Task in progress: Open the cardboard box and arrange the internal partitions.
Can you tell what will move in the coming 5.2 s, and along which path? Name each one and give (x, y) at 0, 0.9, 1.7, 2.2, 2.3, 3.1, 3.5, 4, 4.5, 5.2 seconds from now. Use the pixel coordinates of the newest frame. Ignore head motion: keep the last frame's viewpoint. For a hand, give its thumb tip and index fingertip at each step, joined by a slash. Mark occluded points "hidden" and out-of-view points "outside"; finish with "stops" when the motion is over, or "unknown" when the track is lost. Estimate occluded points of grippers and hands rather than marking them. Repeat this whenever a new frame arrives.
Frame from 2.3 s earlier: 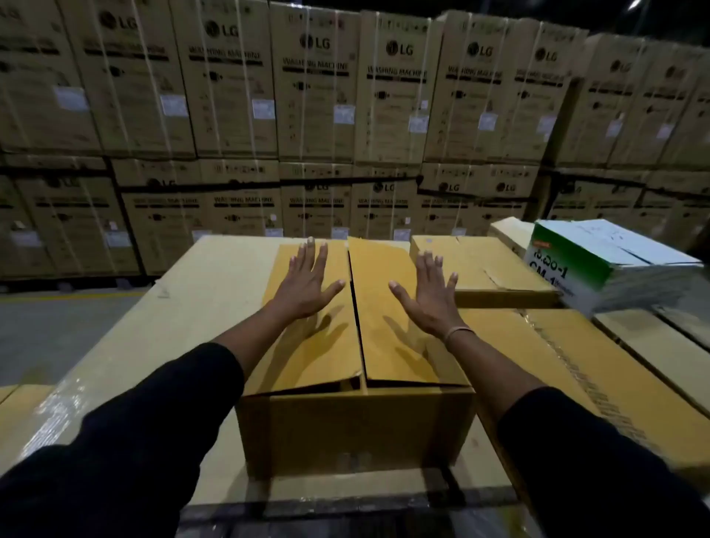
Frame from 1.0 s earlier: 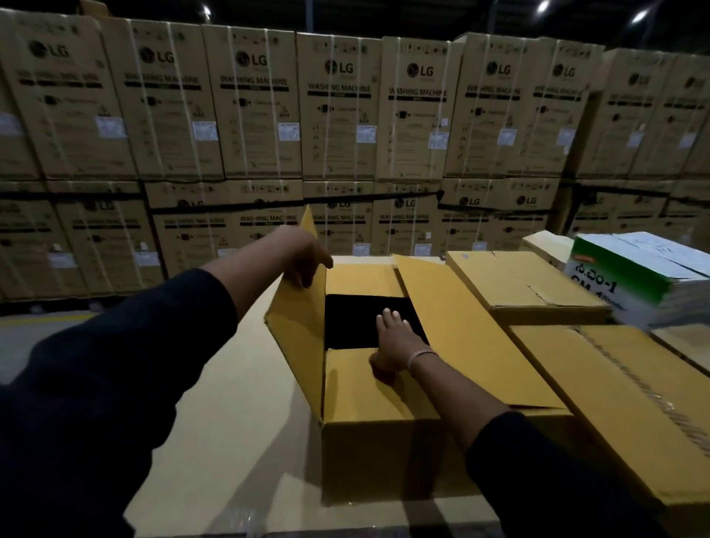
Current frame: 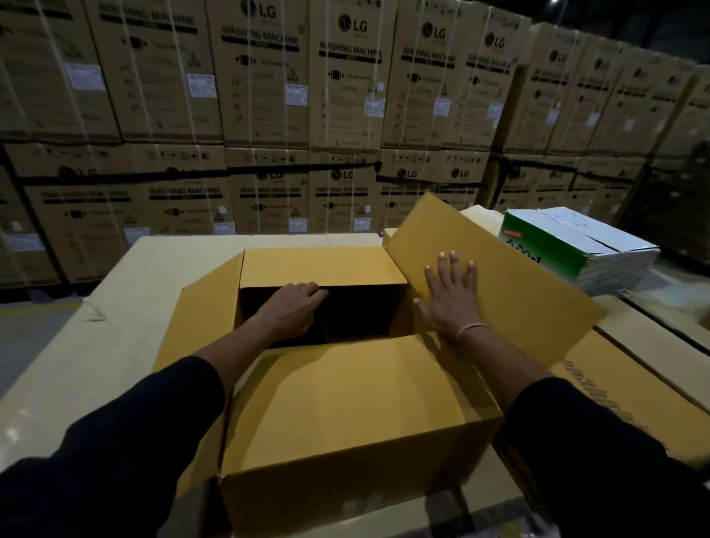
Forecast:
large yellow-brown cardboard box: (349, 372) (339, 325) (333, 363) (340, 368) (348, 368) (346, 384) (342, 382) (321, 376) (309, 381) (298, 379)
left hand: (314, 311)/(325, 289) (339, 254)/(341, 222) (345, 309)/(333, 297) (344, 314)/(333, 322) (348, 301)/(338, 306) (407, 457)/(384, 413) (349, 466)/(314, 478) (311, 467)/(288, 486) (313, 466)/(282, 474) (505, 367)/(495, 354)
right hand: (417, 296)/(431, 265) (411, 285)/(413, 269) (393, 290)/(393, 285) (376, 284)/(389, 315) (383, 271)/(398, 301) (453, 481)/(429, 434) (452, 449)/(451, 424) (419, 447)/(423, 419) (407, 457)/(414, 428) (503, 385)/(503, 366)

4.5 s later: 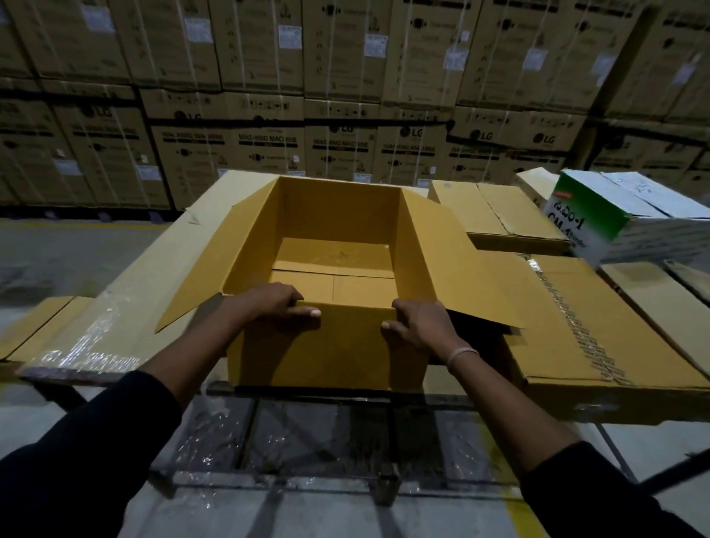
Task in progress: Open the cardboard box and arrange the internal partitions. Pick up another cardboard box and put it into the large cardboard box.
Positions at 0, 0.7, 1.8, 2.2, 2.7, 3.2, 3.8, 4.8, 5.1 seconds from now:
large yellow-brown cardboard box: (335, 286) (327, 275) (333, 311) stops
medium cardboard box with blue logo: (496, 217) (496, 217) (496, 217) (496, 217) (484, 205) (497, 196) (519, 153) (508, 153) (470, 168)
left hand: (315, 309)/(296, 315) (481, 277)/(480, 272) (501, 231)/(477, 217) (481, 215)/(459, 206) (472, 202)/(442, 194) (483, 184)/(458, 173) (493, 143)/(469, 136) (472, 140)/(440, 130) (428, 152)/(394, 149)
right hand: (382, 320)/(395, 309) (471, 287)/(481, 279) (530, 244)/(555, 230) (525, 233)/(538, 223) (515, 212)/(529, 205) (534, 198)/(552, 195) (564, 146)/(581, 144) (585, 163)/(606, 154) (549, 170)/(570, 161)

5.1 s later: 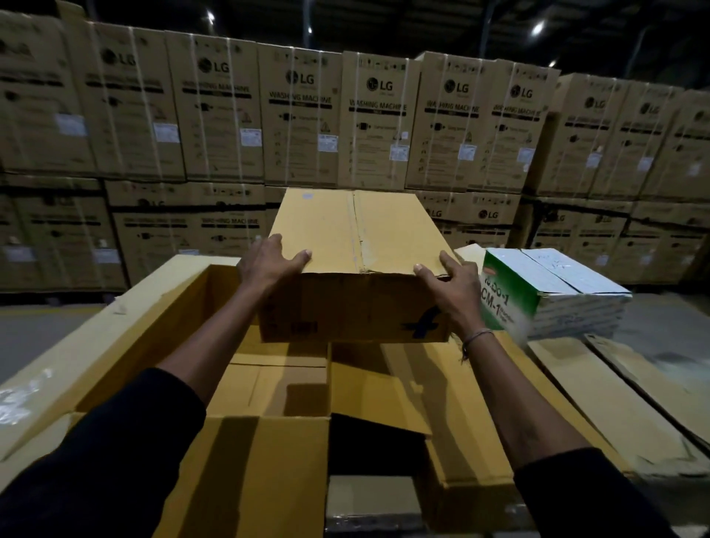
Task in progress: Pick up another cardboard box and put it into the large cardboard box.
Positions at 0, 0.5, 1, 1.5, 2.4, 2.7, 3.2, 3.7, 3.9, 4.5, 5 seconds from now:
medium cardboard box with blue logo: (358, 262) (337, 299) (292, 294) (214, 307) (231, 350) (230, 352) (229, 352) (209, 349) (204, 350) (200, 350) (218, 351)
left hand: (309, 251)/(280, 248) (287, 282)/(265, 270) (238, 277)/(219, 273) (154, 299)/(143, 293) (186, 379)/(161, 356) (227, 387)/(232, 359) (226, 381)/(238, 366) (147, 315)/(150, 302) (118, 309)/(125, 301) (115, 330)/(116, 311) (131, 329)/(137, 311)
right hand: (419, 266)/(444, 255) (402, 304)/(436, 293) (358, 295)/(377, 300) (278, 304)/(297, 306) (265, 391)/(306, 368) (261, 389)/(306, 365) (262, 388)/(306, 363) (258, 393)/(305, 364) (241, 392)/(304, 365) (238, 352)/(246, 349) (329, 308)/(342, 289)

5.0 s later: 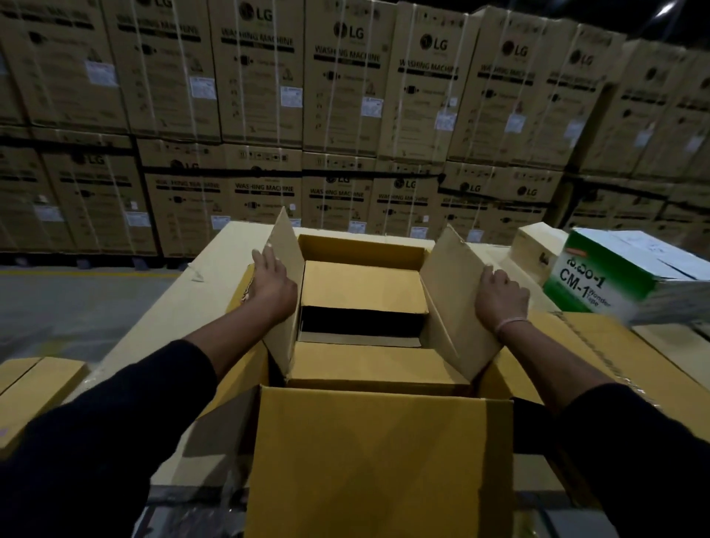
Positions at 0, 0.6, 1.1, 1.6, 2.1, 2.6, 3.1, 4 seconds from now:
medium cardboard box with blue logo: (372, 327) (367, 334) (360, 336) (363, 332) (354, 342) (355, 341) (361, 332) (371, 322)
left hand: (281, 301)/(279, 282) (313, 305)/(308, 275) (319, 282)/(313, 253) (320, 261)/(307, 231) (325, 279)/(320, 246) (323, 277)/(325, 246) (313, 272)/(325, 244) (291, 279)/(288, 260)
right hand: (486, 287)/(494, 267) (440, 330)/(448, 293) (408, 321)/(411, 279) (419, 235)/(440, 219) (404, 231)/(408, 213) (403, 249)/(408, 221) (398, 294)/(400, 267) (434, 291)/(446, 307)

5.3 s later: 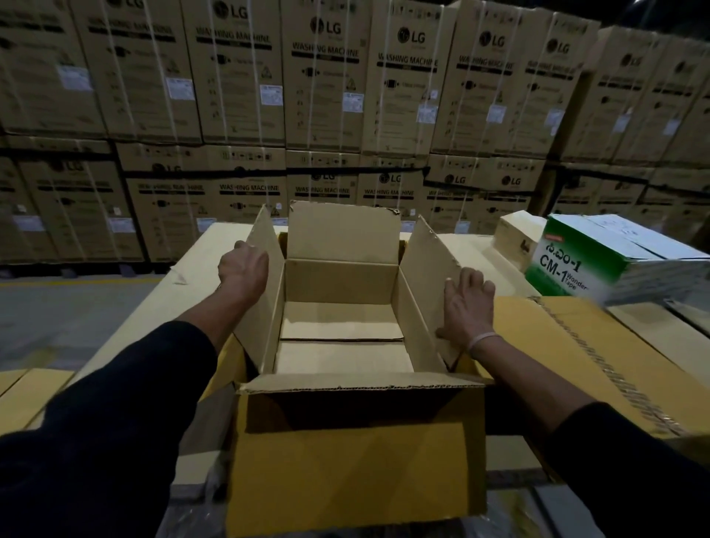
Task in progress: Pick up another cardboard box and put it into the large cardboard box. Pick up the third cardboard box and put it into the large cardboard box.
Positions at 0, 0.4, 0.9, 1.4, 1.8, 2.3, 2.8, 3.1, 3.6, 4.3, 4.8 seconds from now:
yellow cardboard box with printed tape: (599, 361) (599, 361) (599, 361) (599, 361) (599, 361) (599, 361) (588, 376) (584, 373) (591, 378) (607, 404) (641, 426)
left hand: (248, 274)/(244, 260) (274, 287)/(266, 259) (290, 297)/(283, 265) (318, 289)/(307, 242) (407, 267)/(387, 222) (593, 331)/(565, 289) (622, 413)/(596, 386) (613, 415)/(590, 394) (610, 431)/(593, 414) (619, 437)/(550, 414) (678, 465)/(594, 431)
right hand: (439, 328)/(455, 291) (427, 321)/(443, 280) (406, 312)/(426, 273) (412, 291)/(436, 251) (460, 263)/(487, 236) (600, 327)/(616, 308) (672, 392)/(686, 383) (669, 394)/(683, 384) (679, 412)/(689, 394) (704, 430)/outside outside

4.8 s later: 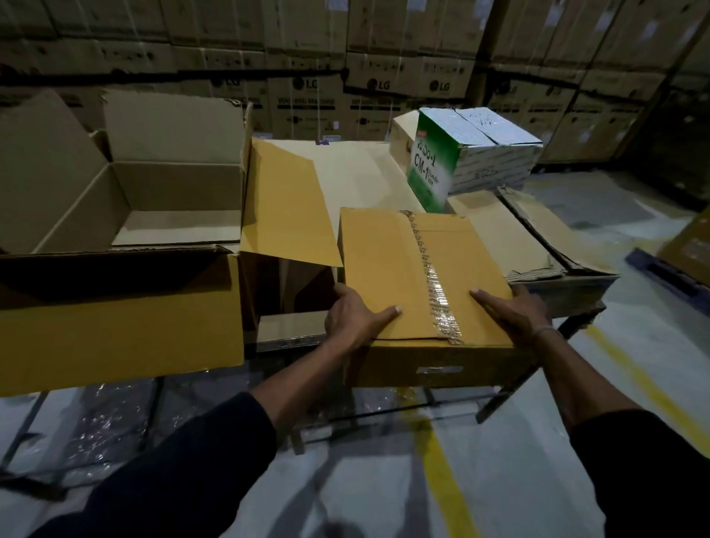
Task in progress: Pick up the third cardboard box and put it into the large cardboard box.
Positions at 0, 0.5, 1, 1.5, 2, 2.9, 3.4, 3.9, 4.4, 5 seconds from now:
yellow cardboard box with printed tape: (427, 291) (428, 269) (441, 213) (445, 123) outside outside (119, 130) (142, 183) (154, 211) (150, 209)
left hand: (398, 307)/(348, 290) (397, 280)/(339, 251) (403, 228)/(348, 207) (389, 168)/(329, 132) (301, 5)/outside outside (19, 122)/outside (69, 186)/(35, 168) (116, 244)/(106, 229) (123, 179)/(110, 176)
right hand: (476, 290)/(506, 294) (477, 272)/(501, 288) (497, 220)/(531, 231) (508, 146)/(543, 163) outside outside (137, 110)/(204, 124) (161, 175)/(212, 176) (167, 230)/(219, 220) (151, 232)/(212, 222)

